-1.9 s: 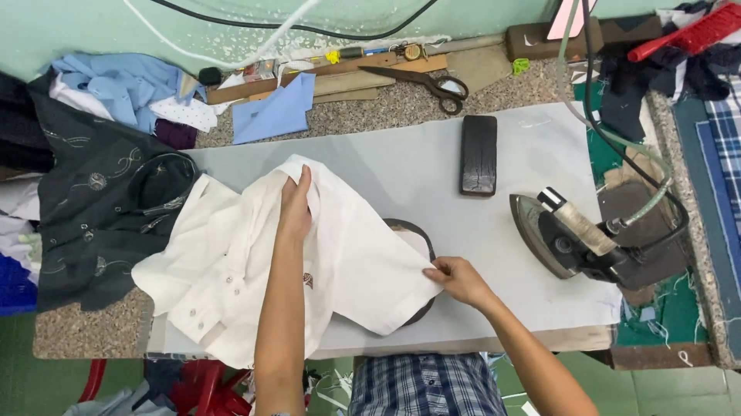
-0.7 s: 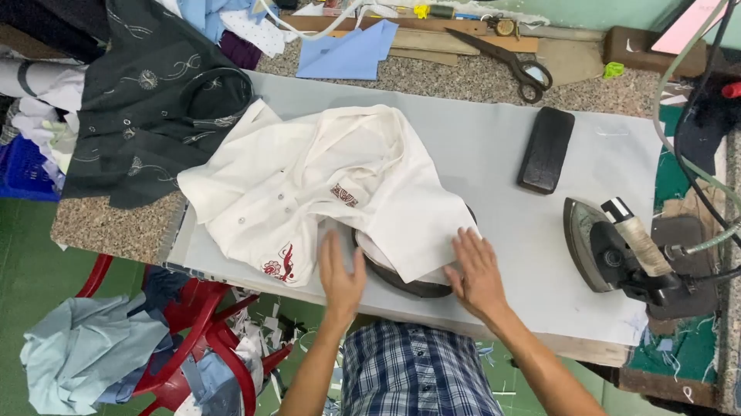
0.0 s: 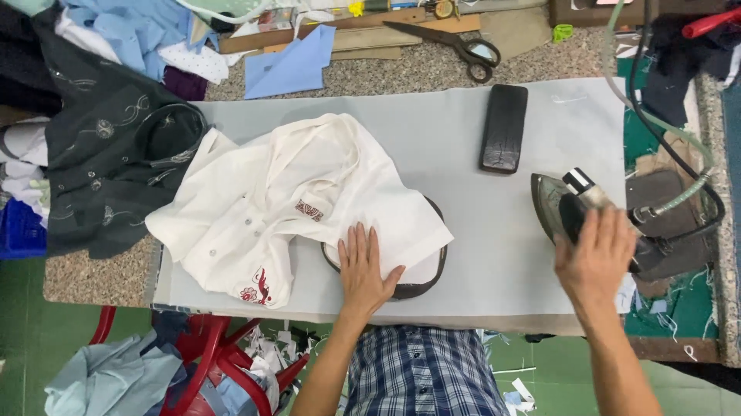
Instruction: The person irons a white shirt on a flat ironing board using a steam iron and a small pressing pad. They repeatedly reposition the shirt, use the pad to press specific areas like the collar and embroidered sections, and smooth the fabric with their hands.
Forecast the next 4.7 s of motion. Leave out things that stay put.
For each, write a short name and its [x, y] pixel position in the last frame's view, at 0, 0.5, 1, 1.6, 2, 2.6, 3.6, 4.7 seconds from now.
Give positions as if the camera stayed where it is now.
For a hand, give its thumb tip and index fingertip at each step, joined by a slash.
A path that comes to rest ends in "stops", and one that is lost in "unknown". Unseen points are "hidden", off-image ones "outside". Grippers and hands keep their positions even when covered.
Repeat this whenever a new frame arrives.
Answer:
steam iron: [582, 222] [586, 225] [427, 235] [402, 231] [379, 265] [384, 251] [378, 235] [483, 200]
left hand: [403, 264]/[372, 226] [474, 340]/[487, 316] [368, 304]/[376, 273] [359, 310]/[372, 274] [343, 306]/[350, 264] [350, 316]/[355, 275] [393, 280]/[348, 277] [374, 276]/[337, 282]
right hand: [552, 231]/[589, 207] [588, 217]/[599, 185] [427, 219]/[451, 214] [414, 193]/[427, 210] [382, 236]/[400, 254] [384, 221]/[402, 240] [356, 267]/[361, 242] [465, 228]/[469, 204]

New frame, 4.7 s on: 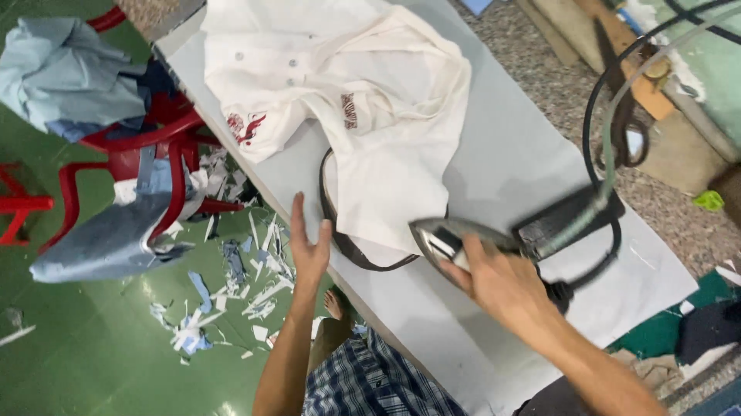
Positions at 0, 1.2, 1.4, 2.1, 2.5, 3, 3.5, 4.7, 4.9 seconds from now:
white embroidered shirt: [342, 104] [342, 104] [342, 104] [342, 104] [338, 87] [337, 83] [328, 98] [323, 92] [323, 92]
steam iron: [480, 260] [511, 298] [519, 262] [548, 240] [546, 244] [546, 244] [546, 244] [540, 240] [522, 255]
dark rectangular pressing block: [567, 221] [358, 187] [373, 225] [452, 308] [452, 308] [452, 308] [452, 308] [405, 261] [358, 171]
left hand: [336, 220]/[304, 193] [349, 213]/[365, 186] [359, 251]/[381, 223] [352, 233]/[353, 218] [329, 123]/[329, 118] [335, 188]/[329, 196] [291, 199]/[282, 184] [414, 290]/[442, 267] [375, 198]/[386, 169]
right hand: [442, 266]/[467, 252] [508, 274]/[536, 283] [522, 235]/[548, 252] [536, 209]/[571, 200] [419, 239]/[440, 235] [396, 229]/[408, 229] [362, 263]/[360, 256] [543, 213]/[557, 216] [521, 226]/[549, 216]

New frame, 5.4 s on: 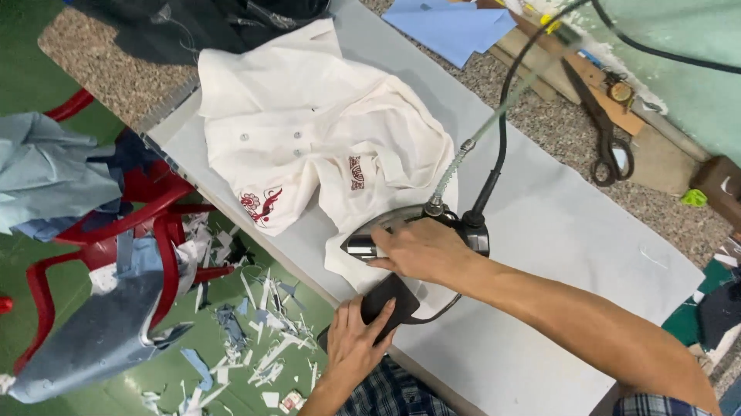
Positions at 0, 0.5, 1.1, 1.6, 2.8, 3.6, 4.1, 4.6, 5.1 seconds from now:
white embroidered shirt: [330, 156] [330, 156] [330, 156] [330, 156] [330, 156] [329, 158] [336, 150] [327, 137] [327, 137]
steam iron: [417, 237] [439, 223] [455, 229] [490, 242] [536, 328] [536, 347] [536, 347] [536, 347] [532, 339]
dark rectangular pressing block: [373, 312] [374, 311] [377, 313] [377, 314] [454, 229] [536, 244] stops
left hand: [393, 326]/[394, 298] [394, 327]/[393, 297] [395, 326]/[393, 299] [395, 324]/[395, 300] [473, 256]/[478, 228] [324, 235]/[316, 248] [335, 196]/[329, 188] [391, 289]/[398, 241] [424, 319]/[441, 272]
right hand: [373, 265]/[392, 235] [403, 242]/[422, 218] [421, 231]/[441, 209] [466, 226]/[487, 216] [534, 327]/[572, 320] [450, 226]/[479, 215] [463, 191]/[493, 173] [400, 290]/[432, 270] [539, 327]/[569, 327]

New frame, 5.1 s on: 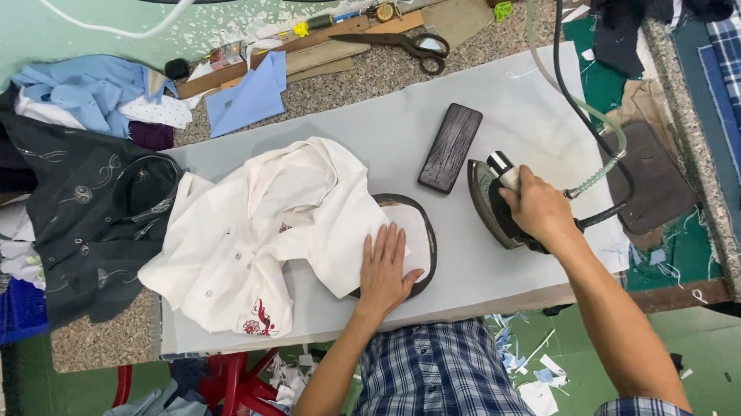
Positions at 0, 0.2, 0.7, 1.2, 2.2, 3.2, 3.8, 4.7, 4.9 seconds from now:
steam iron: [512, 206] [510, 206] [386, 247] [387, 231] [390, 246] [417, 254] [437, 266] [416, 244] [424, 241]
left hand: [427, 274]/[405, 234] [430, 297]/[432, 263] [361, 279]/[354, 233] [363, 293]/[351, 230] [357, 280]/[368, 204] [364, 281]/[370, 207] [365, 279]/[370, 207] [396, 292]/[353, 269] [398, 292]/[354, 269]
right hand: [501, 195]/[522, 172] [494, 193]/[510, 172] [376, 235]/[399, 228] [383, 203]/[403, 213] [389, 216]/[407, 232] [400, 240]/[422, 243] [420, 255]/[442, 254] [394, 264]/[398, 242] [406, 264]/[413, 242]

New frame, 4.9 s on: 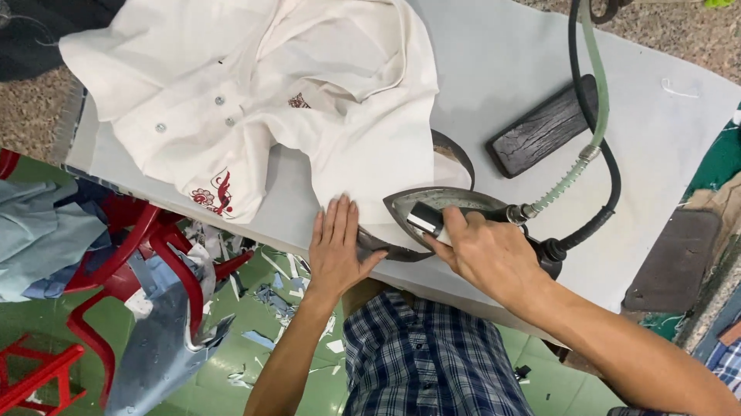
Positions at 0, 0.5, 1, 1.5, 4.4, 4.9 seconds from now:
white embroidered shirt: [272, 102] [272, 102] [272, 102] [272, 102] hidden [430, 246]
steam iron: [463, 228] [480, 237] [518, 258] [578, 273] [609, 212] [666, 190]
dark rectangular pressing block: [544, 126] [544, 126] [544, 126] [551, 137] [688, 109] [688, 109]
left hand: [390, 253]/[357, 204] [389, 250]/[356, 204] [460, 216]/[435, 172] [553, 161]/[572, 131] unknown
right hand: [433, 244]/[455, 225] [453, 252]/[475, 234] [506, 273]/[523, 247] [579, 266]/[605, 255] [620, 194]/[671, 178] [619, 167]/[674, 141]

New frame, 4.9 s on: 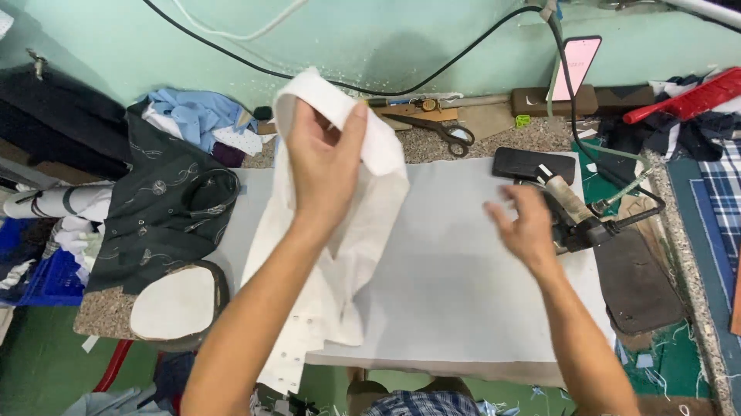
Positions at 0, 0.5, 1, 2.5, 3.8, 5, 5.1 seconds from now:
white embroidered shirt: [330, 231] [259, 297] [370, 160] [369, 225] [376, 225] [370, 211] [370, 211]
left hand: [355, 109]/[340, 99] [134, 306]/[117, 259] outside [323, 294]/[313, 276] [294, 191]/[292, 190] [448, 211]/[452, 191] [476, 189]/[486, 167]
right hand: [486, 209]/[502, 186] [482, 408]/[475, 401] [659, 140]/[678, 120] [425, 315]/[425, 289] [427, 291]/[434, 271] [554, 231]/[572, 194] [564, 240]/[575, 201]

